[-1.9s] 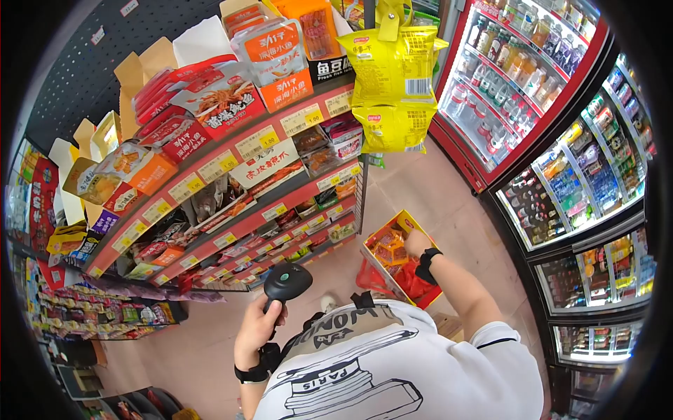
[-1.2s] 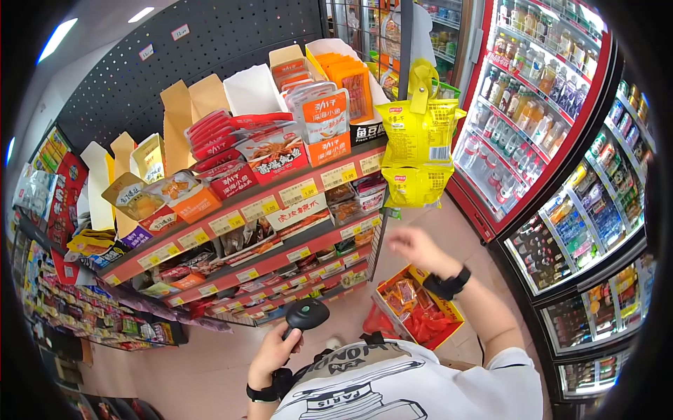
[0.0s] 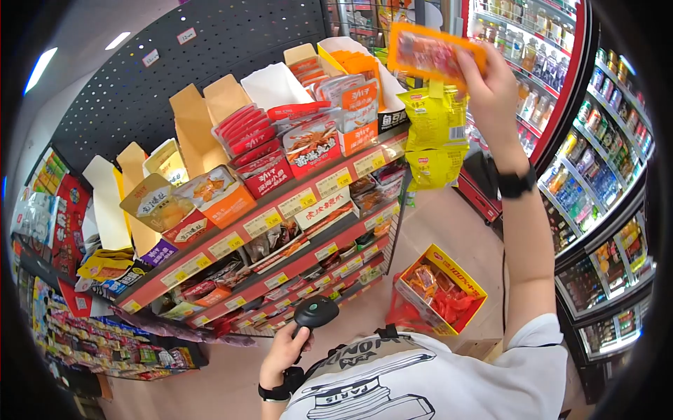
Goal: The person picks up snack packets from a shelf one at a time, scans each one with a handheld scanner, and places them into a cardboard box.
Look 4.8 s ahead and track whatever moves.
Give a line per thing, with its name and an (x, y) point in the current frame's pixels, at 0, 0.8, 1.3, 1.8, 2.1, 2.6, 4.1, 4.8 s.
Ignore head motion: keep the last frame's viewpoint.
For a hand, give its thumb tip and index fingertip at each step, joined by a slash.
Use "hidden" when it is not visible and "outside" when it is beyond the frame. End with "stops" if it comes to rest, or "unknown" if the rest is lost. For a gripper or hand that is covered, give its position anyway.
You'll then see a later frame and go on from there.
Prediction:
black handheld barcode scanner: (314, 313) (341, 308) (347, 304) (371, 305) (383, 310) (387, 320) (305, 335) (315, 326)
orange snack packet: (433, 55) (381, 295) (385, 294) (401, 289) (409, 292) (431, 284) (415, 288) (415, 288)
orange snack packet: hidden hidden hidden hidden hidden hidden (363, 65) (446, 81)
left hand: (308, 327)/(311, 333) (332, 320)/(331, 322) (338, 315)/(334, 323) (367, 320)/(363, 320) (382, 324)/(377, 325) (386, 334)/(382, 340) (303, 351)/(307, 355) (310, 340)/(313, 344)
right hand: (458, 57)/(456, 58) (388, 281)/(390, 279) (393, 280)/(395, 278) (412, 274)/(410, 273) (420, 276)/(418, 275) (441, 279)/(441, 275) (374, 69)/(363, 64) (467, 79)/(464, 74)

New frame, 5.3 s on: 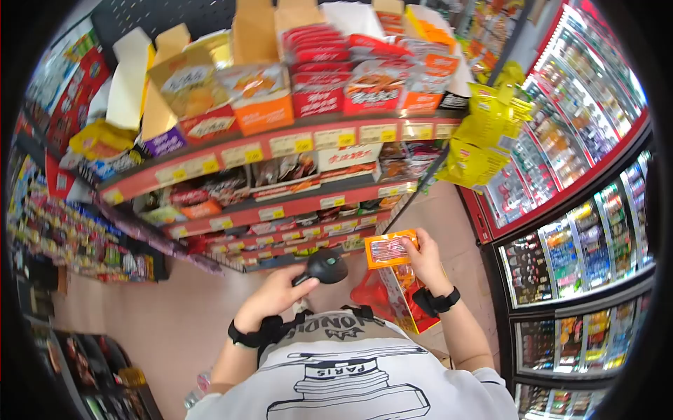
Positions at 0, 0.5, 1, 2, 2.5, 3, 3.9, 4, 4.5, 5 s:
black handheld barcode scanner: (326, 268) (323, 273) (320, 271) (321, 269) (314, 274) (310, 275) stops
orange snack packet: (391, 249) (365, 258) (363, 264) (364, 263) (356, 266) (351, 266) (353, 267) (352, 266) (351, 268) hidden
orange snack packet: hidden (367, 276) (368, 282) (366, 283) (363, 286) (359, 287) (362, 285) (361, 285) (359, 287) hidden
left hand: (316, 282)/(312, 283) (317, 287)/(312, 285) (315, 287)/(309, 284) (315, 284)/(310, 285) (309, 288)/(304, 288) (305, 289)/(301, 291) (308, 295)/(300, 292) stops
right hand: (405, 239)/(409, 239) (377, 249)/(383, 248) (374, 255)/(376, 251) (372, 263)/(369, 256) (370, 258)/(367, 256) (363, 259)/(360, 257) (369, 263)/(366, 256) (368, 263)/(364, 257) (365, 266)/(362, 259) unknown

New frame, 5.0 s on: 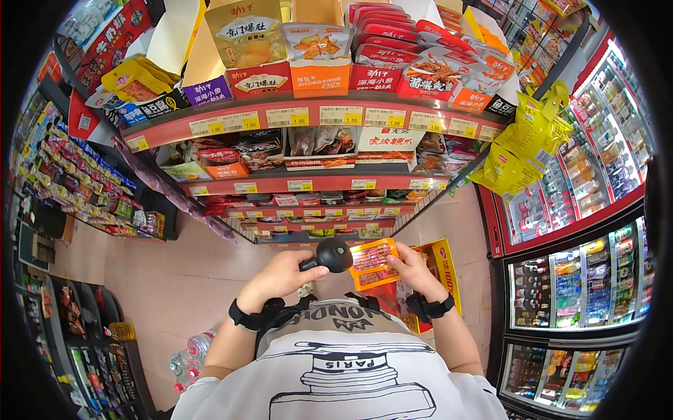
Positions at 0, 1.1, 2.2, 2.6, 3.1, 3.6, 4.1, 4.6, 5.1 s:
black handheld barcode scanner: (332, 255) (336, 260) (342, 264) (349, 265) (355, 271) (350, 269) (336, 266) (323, 257) (304, 250)
orange snack packet: hidden (374, 255) (432, 272) (427, 274) (391, 265) (386, 268) (427, 266) stops
orange snack packet: hidden (376, 278) (426, 279) (422, 259) hidden hidden hidden hidden hidden
left hand: (327, 272)/(318, 268) (332, 278)/(321, 271) (333, 281)/(328, 273) (341, 281)/(333, 275) (345, 287)/(340, 277) (340, 287)/(335, 277) (328, 283)/(322, 277) (315, 274)/(309, 271) (296, 268)/(292, 265)

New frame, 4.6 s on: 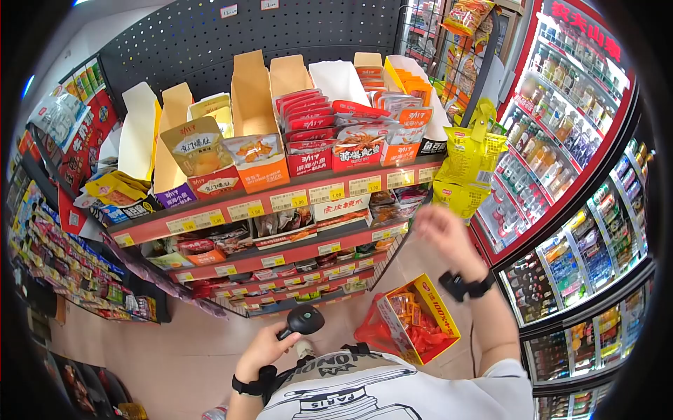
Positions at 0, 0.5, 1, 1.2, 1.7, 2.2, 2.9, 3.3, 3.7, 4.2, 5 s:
black handheld barcode scanner: (304, 320) (286, 317) (284, 317) (289, 315) (307, 309) (314, 314) (320, 315) (309, 315) (304, 316) (299, 316) (281, 317)
orange snack packet: hidden (410, 79) (422, 82) (463, 90) (361, 283) (347, 301) (354, 303) (389, 298) (417, 299) (401, 305) (401, 305)
left hand: (300, 336)/(295, 334) (282, 333)/(280, 332) (279, 333)/(277, 331) (284, 330)/(282, 327) (298, 327)/(296, 318) (308, 332)/(303, 325) (312, 332)/(307, 326) (304, 332)/(302, 325) (297, 332)/(295, 328) (292, 332)/(289, 329) (276, 332)/(275, 335)
right hand: (422, 227)/(416, 219) (432, 91)/(418, 80) (440, 80)/(444, 81) (487, 94)/(482, 94) (373, 272)/(377, 270) (356, 292)/(360, 287) (361, 293)/(366, 290) (397, 293)/(401, 289) (424, 310)/(429, 304) (417, 222)/(414, 217) (423, 90)/(417, 82)

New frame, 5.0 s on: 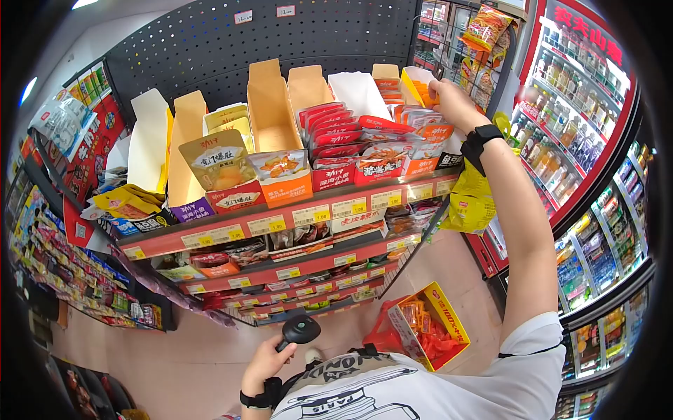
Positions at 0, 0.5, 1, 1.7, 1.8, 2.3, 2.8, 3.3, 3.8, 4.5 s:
black handheld barcode scanner: (300, 330) (306, 327) (318, 326) (327, 332) (326, 332) (313, 329) (300, 322) (291, 318) (282, 321) (297, 321)
orange snack packet: (428, 93) (469, 91) (402, 277) (360, 317) (361, 317) (412, 313) (421, 317) (414, 310) stops
orange snack packet: hidden hidden hidden hidden hidden hidden hidden hidden (430, 95) (466, 84)
left hand: (296, 345)/(294, 347) (300, 343)/(298, 340) (310, 343)/(309, 336) (321, 349)/(318, 342) (321, 348)/(318, 341) (306, 345)/(305, 341) (291, 337)/(290, 336) (281, 330)/(279, 330) (275, 336)/(275, 338) (290, 334)/(289, 336)
right hand: (440, 103)/(434, 95) (487, 90)/(491, 89) (419, 264)/(420, 264) (371, 303)/(372, 301) (371, 304)/(372, 302) (418, 311)/(421, 307) (429, 319)/(428, 319) (468, 195)/(463, 185) (446, 105)/(430, 92) (484, 89)/(487, 92)

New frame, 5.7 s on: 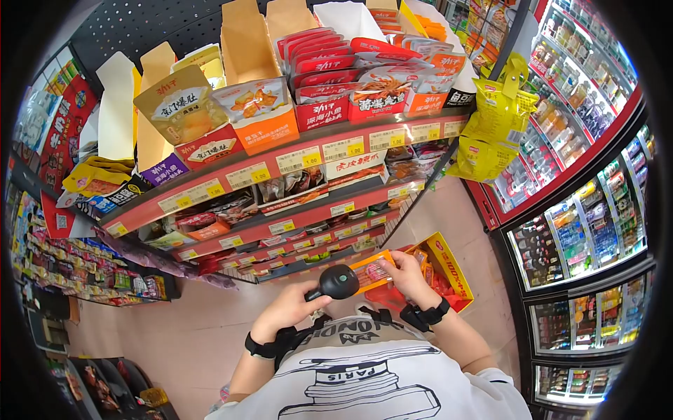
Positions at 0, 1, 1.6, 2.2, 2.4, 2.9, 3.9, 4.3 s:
black handheld barcode scanner: (338, 282) (354, 285) (351, 283) (339, 285) (336, 285) (322, 290) (305, 298) (306, 297)
orange snack packet: (372, 271) (387, 275) (385, 275) (437, 267) (429, 271) (425, 268) stops
left hand: (330, 300)/(325, 295) (346, 304)/(340, 298) (344, 303)/(340, 298) (332, 304)/(328, 297) (330, 304)/(326, 298) (316, 309)/(314, 305) (300, 317)/(298, 319) (302, 316)/(300, 318)
right hand: (381, 262)/(378, 262) (398, 264)/(395, 264) (396, 265)/(393, 266) (445, 268)/(442, 268) (432, 279)/(432, 277) (471, 41)/(460, 31) (448, 39)/(437, 27) (449, 38)/(444, 33)

